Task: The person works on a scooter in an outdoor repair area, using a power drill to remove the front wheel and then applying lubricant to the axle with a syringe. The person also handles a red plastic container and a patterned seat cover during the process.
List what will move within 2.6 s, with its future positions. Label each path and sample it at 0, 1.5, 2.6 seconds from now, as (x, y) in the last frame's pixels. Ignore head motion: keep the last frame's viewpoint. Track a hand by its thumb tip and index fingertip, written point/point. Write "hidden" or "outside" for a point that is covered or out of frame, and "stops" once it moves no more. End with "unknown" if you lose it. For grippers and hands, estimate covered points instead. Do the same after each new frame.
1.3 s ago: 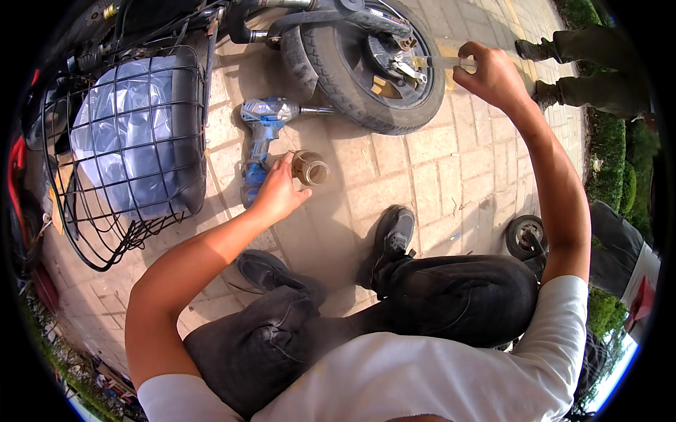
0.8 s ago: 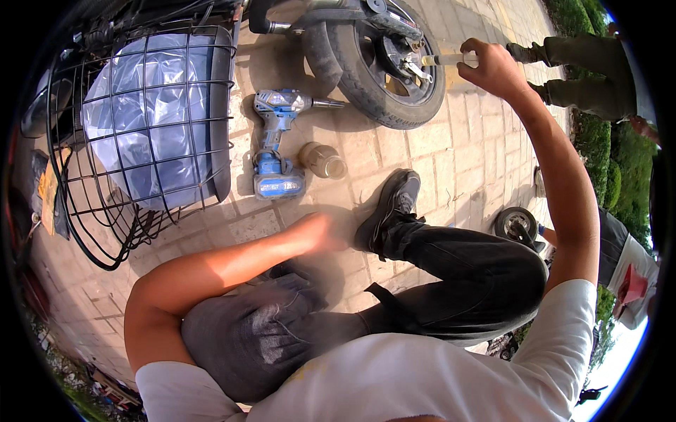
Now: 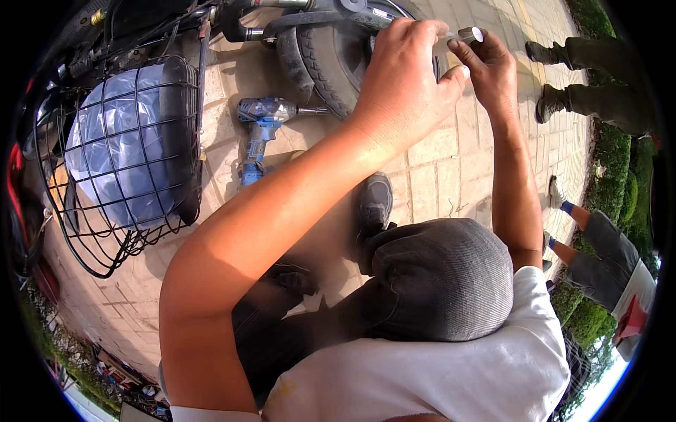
clear plastic syringe: (456, 38) (433, 62) (430, 56)
left hand: (462, 76)/(439, 37) (504, 56)/(494, 47) (498, 38)/(484, 30)
right hand: (452, 42)/(456, 35) (421, 90)/(434, 59) (425, 94)/(441, 63)

